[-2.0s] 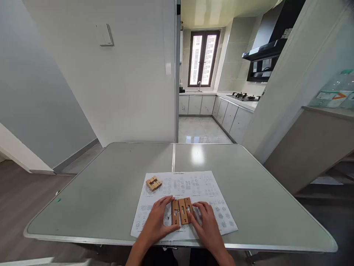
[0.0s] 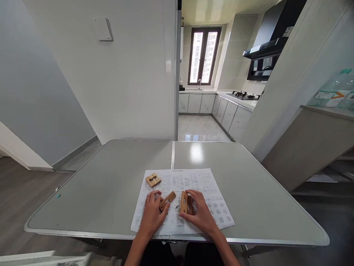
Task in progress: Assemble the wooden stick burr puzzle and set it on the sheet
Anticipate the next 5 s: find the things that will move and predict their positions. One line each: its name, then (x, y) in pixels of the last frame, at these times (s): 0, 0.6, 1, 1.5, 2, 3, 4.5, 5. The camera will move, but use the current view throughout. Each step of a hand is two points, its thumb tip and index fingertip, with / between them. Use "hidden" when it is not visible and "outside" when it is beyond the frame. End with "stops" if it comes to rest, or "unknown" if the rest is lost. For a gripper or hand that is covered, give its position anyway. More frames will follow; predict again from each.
notched wooden puzzle piece: (167, 200) (181, 209) (191, 222) (190, 230) (190, 236) (197, 250) hidden (185, 232)
slotted wooden puzzle piece: (184, 202) (192, 211) (203, 220) (200, 231) (201, 238) (209, 250) (204, 258) (187, 227)
left hand: (168, 204)/(165, 205) (176, 207)/(174, 222) (185, 218)/(179, 233) (185, 224)/(178, 238) (185, 228)/(178, 243) (194, 243)/(187, 264) unknown
right hand: (182, 213)/(186, 192) (191, 225)/(194, 198) (209, 241)/(201, 204) (206, 259)/(197, 213) outside/(197, 217) outside/(201, 222) outside/(195, 230) (201, 223)/(194, 213)

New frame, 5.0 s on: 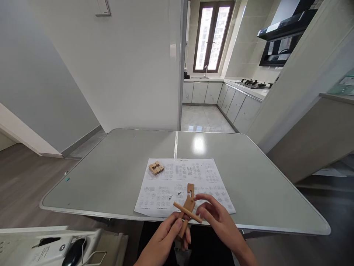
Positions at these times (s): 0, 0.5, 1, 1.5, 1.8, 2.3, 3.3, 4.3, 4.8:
notched wooden puzzle piece: (186, 216) (174, 211) (170, 205) (170, 206) (168, 210) (164, 204) (174, 228) (178, 229) (177, 232)
slotted wooden puzzle piece: (188, 212) (174, 207) (170, 207) (169, 208) (169, 205) (164, 207) (173, 214) (174, 215) (174, 218)
notched wooden puzzle piece: (191, 192) (191, 192) (191, 193) (194, 203) (197, 207) (204, 228) (185, 221) (187, 221) (182, 221)
left hand: (184, 219)/(192, 226) (173, 215)/(180, 219) (167, 208)/(171, 222) (166, 208)/(170, 223) (166, 208)/(172, 220) (162, 210)/(167, 220) (172, 216)/(176, 239) (174, 222)/(180, 234) (174, 229)/(183, 236)
right hand: (202, 209)/(195, 199) (190, 193)/(193, 190) (190, 195)/(193, 199) (197, 206)/(192, 210) (200, 213)/(194, 212) (200, 226)/(202, 234) (191, 220)/(178, 217) (198, 220)/(189, 219) (192, 224)/(188, 226)

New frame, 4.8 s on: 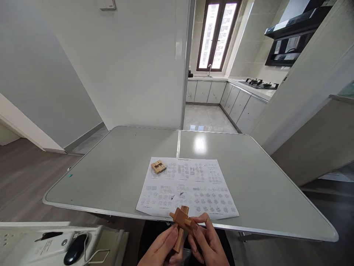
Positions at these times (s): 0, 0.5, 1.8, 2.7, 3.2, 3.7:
notched wooden puzzle piece: (180, 233) (187, 236) (196, 215) (222, 168) (219, 168) (219, 168)
slotted wooden puzzle piece: (178, 218) (188, 224) (197, 211) (222, 168) (219, 168) (219, 168)
notched wooden puzzle piece: (185, 222) (192, 225) (197, 210) (222, 168) (219, 168) (219, 168)
left hand: (178, 230)/(186, 237) (184, 232)/(190, 240) (179, 217)/(182, 231) (146, 186)/(146, 190) stops
right hand: (196, 225)/(191, 227) (201, 229)/(198, 231) (205, 216)/(202, 221) (222, 167)/(226, 169) (217, 174)/(223, 171) (203, 194)/(201, 194)

